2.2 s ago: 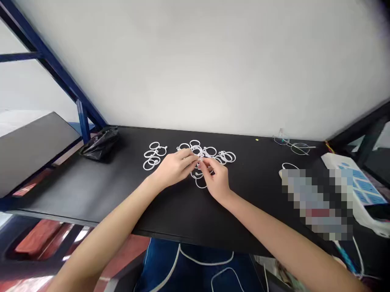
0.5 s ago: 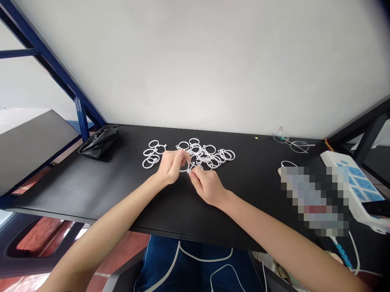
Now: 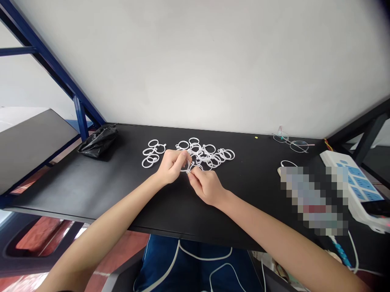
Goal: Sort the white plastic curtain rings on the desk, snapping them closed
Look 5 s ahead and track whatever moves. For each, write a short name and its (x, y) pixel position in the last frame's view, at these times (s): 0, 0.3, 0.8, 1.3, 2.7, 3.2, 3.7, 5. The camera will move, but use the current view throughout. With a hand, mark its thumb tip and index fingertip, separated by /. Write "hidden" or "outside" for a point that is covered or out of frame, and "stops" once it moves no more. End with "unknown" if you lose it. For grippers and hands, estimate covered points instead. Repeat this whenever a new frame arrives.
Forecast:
white plastic curtain ring: (185, 165) (184, 164) (185, 164) (185, 164) (184, 165) (184, 165) (184, 165) (163, 155)
left hand: (187, 151)/(190, 167) (186, 150)/(190, 165) (186, 149)/(191, 165) (186, 148)/(191, 167) (182, 149)/(189, 164) (183, 149)/(189, 164) (182, 149)/(189, 163) (166, 150)/(164, 152)

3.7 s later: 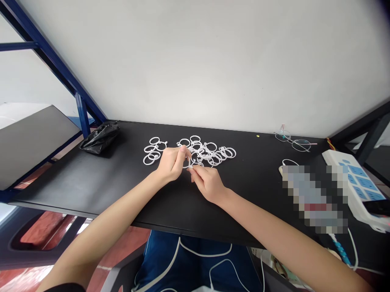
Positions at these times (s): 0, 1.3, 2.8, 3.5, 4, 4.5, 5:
white plastic curtain ring: (185, 162) (164, 153) hidden hidden hidden hidden hidden
white plastic curtain ring: hidden (183, 152) (183, 152) (186, 152) (189, 153) (191, 152) (192, 153)
left hand: (184, 146)/(190, 161) (168, 148)/(166, 149) (170, 153)/(177, 154) (180, 156)/(186, 157) (181, 156)/(186, 159) (185, 155)/(189, 159) (186, 156)/(190, 160)
right hand: (191, 170)/(190, 178) (193, 169)/(194, 178) (193, 169)/(193, 178) (193, 169)/(195, 178) (198, 162)/(196, 171) (197, 160)/(199, 159) (199, 159)/(199, 158)

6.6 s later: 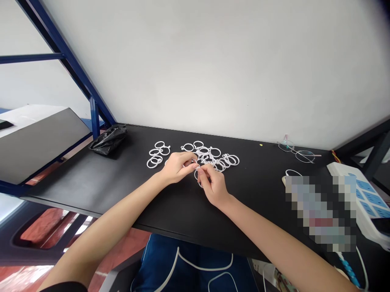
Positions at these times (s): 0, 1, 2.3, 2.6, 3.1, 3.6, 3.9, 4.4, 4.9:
white plastic curtain ring: (191, 163) (192, 163) (191, 165) (191, 164) (191, 164) (190, 163) (189, 163) (191, 163) (171, 154)
left hand: (199, 164)/(196, 164) (199, 156)/(195, 167) (195, 155)/(193, 169) (195, 155)/(192, 170) (195, 155)/(193, 169) (199, 158)/(194, 168) (202, 164)/(196, 167) (200, 161)/(196, 163) (179, 155)/(175, 153)

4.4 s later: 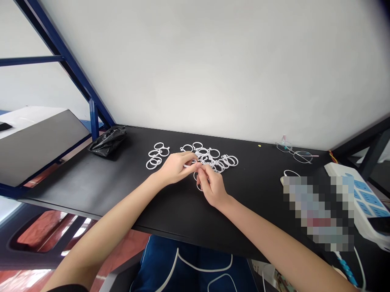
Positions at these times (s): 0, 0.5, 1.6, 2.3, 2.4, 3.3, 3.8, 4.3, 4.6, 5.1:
white plastic curtain ring: (190, 164) (171, 155) (169, 159) stops
white plastic curtain ring: (188, 148) (188, 148) (193, 147) (194, 154) (196, 153) (202, 152) (203, 158) (201, 159) (206, 163) (204, 164)
left hand: (199, 162)/(195, 164) (179, 156)/(174, 154) (191, 154)/(198, 148) (197, 154)/(197, 155) (200, 155)/(199, 155) (205, 152)/(205, 148) (207, 153)/(202, 154) (204, 154)/(207, 150) (208, 168)/(215, 157) (202, 167)/(205, 165)
right hand: (200, 171)/(198, 178) (197, 173)/(197, 178) (199, 173)/(198, 178) (200, 171)/(199, 177) (200, 171)/(198, 177) (197, 174)/(197, 180) (201, 166)/(205, 165) (207, 165)/(205, 166) (211, 164)/(209, 167) (202, 167)/(208, 166)

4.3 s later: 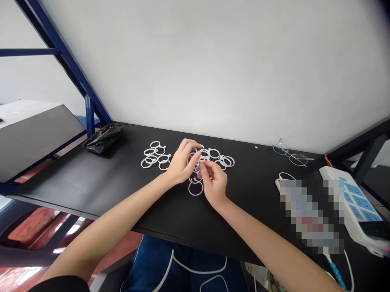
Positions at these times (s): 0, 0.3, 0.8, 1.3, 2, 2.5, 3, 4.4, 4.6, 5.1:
white plastic curtain ring: (195, 159) (200, 163) (198, 164) (197, 168) (197, 168) (196, 167) (196, 168) (177, 156) (176, 156) (173, 157)
white plastic curtain ring: (196, 188) (196, 188) (196, 188) (196, 188) (196, 188) (196, 188) (196, 188) (189, 189) (188, 190) (192, 183)
left hand: (199, 154)/(203, 150) (203, 168)/(210, 157) (198, 167)/(200, 165) (195, 170)/(195, 172) (205, 186)/(204, 177) (209, 164)/(202, 174) (208, 166)/(202, 175) (186, 156)/(179, 153) (184, 155)/(177, 152) (192, 149)/(188, 149)
right hand: (202, 166)/(200, 167) (206, 165)/(204, 167) (197, 167)/(203, 166) (197, 169)/(200, 173) (208, 164)/(208, 177) (211, 167)/(207, 179) (212, 169)/(209, 181) (183, 189)/(190, 193) (183, 192)/(188, 195) (189, 180)/(187, 184)

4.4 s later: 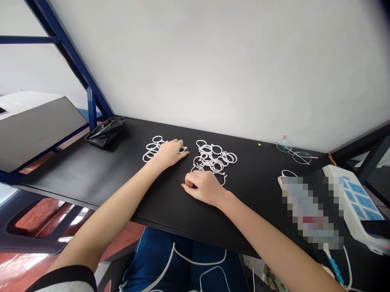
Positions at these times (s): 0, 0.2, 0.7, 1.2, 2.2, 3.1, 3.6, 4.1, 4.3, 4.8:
white plastic curtain ring: (191, 184) (190, 185) (195, 178) (206, 157) (200, 161) (193, 158) stops
left hand: (188, 151)/(181, 149) (186, 150)/(179, 147) (194, 144)/(190, 144) (208, 151)/(210, 162) (206, 170)/(213, 158) (206, 159)/(203, 156) (202, 152)/(201, 160) (200, 149)/(200, 162) stops
right hand: (185, 184)/(192, 188) (185, 186)/(190, 190) (192, 174)/(190, 179) (204, 165)/(201, 163) (207, 162)/(207, 159) (202, 169)/(202, 166) (205, 166)/(205, 170) (203, 168)/(202, 175) stops

